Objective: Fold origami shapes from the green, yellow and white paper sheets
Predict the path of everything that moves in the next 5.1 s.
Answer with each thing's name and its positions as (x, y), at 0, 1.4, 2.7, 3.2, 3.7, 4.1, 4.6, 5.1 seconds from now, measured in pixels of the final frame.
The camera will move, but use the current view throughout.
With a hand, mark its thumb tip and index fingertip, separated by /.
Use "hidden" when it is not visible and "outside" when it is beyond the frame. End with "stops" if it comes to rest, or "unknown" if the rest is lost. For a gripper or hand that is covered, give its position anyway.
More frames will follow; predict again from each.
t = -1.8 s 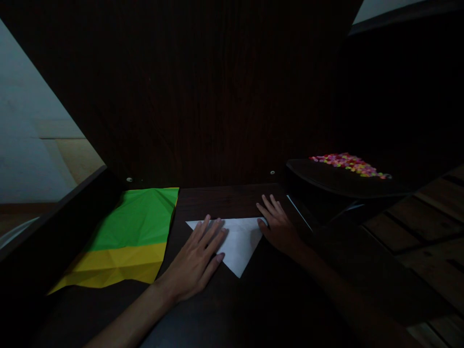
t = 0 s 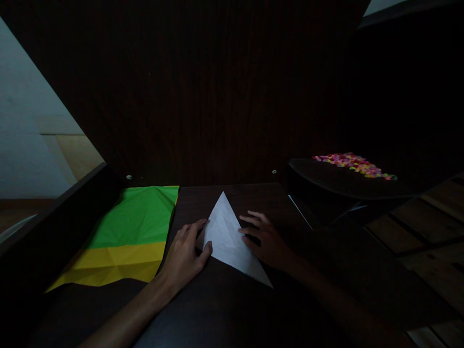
white paper sheet: (228, 239) (236, 243) (227, 241) (228, 243) stops
left hand: (207, 241)/(207, 222) (205, 246)/(222, 237) (224, 266)/(229, 249) (228, 274)/(229, 234) (228, 283)/(228, 233) (228, 283)/(227, 231) (229, 283)/(229, 234) (228, 284)/(231, 236)
right hand: (245, 237)/(238, 234) (243, 249)/(238, 230) (240, 245)/(230, 227) (226, 277)/(217, 241) (225, 277)/(219, 239) (231, 260)/(225, 232) (234, 252)/(228, 226) (243, 234)/(240, 214)

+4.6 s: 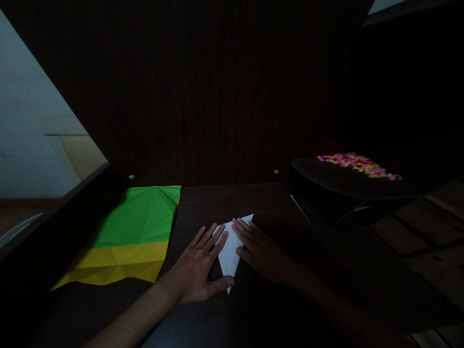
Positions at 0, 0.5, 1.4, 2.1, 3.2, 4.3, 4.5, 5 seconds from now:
white paper sheet: (231, 246) (231, 245) (231, 251) (221, 262) (224, 270) (239, 242) (240, 243) (247, 249)
left hand: (232, 283)/(232, 234) (231, 284)/(233, 236) (229, 285)/(234, 241) (221, 251)/(220, 231) (222, 244)/(225, 244) (224, 243)/(227, 234) (222, 241)/(226, 234) (221, 243)/(225, 244)
right hand: (236, 252)/(230, 226) (245, 234)/(242, 214) (251, 226)/(248, 219) (247, 237)/(250, 235) (248, 228)/(250, 231) (243, 235)/(241, 231) (244, 232)/(244, 232) (249, 233)/(245, 235)

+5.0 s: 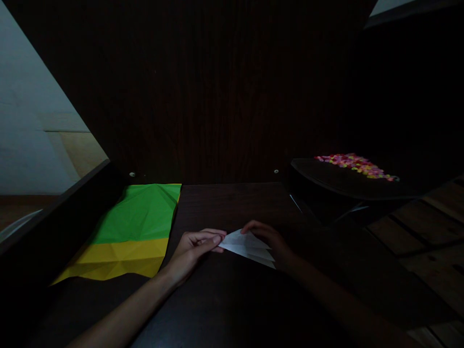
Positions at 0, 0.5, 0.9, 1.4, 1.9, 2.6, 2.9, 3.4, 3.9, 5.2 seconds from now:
white paper sheet: (246, 246) (234, 239) (232, 239) (226, 235) (233, 246) (235, 248) (234, 249) (233, 257) (234, 255) (241, 280)
left hand: (221, 240)/(225, 241) (222, 242)/(218, 228) (227, 252)/(227, 237) (230, 248)/(229, 248) (240, 258)/(240, 256) (242, 261)/(242, 263) (242, 262)/(242, 263) (237, 254)/(240, 269) (236, 252)/(239, 270) (239, 263)/(233, 286)
right hand: (249, 231)/(244, 233) (241, 250)/(238, 220) (241, 243)/(242, 220) (244, 240)/(241, 225) (242, 236)/(245, 255) (252, 230)/(253, 254) (253, 228)/(248, 249) (250, 231)/(253, 259) (237, 250)/(238, 252) (245, 233)/(253, 260)

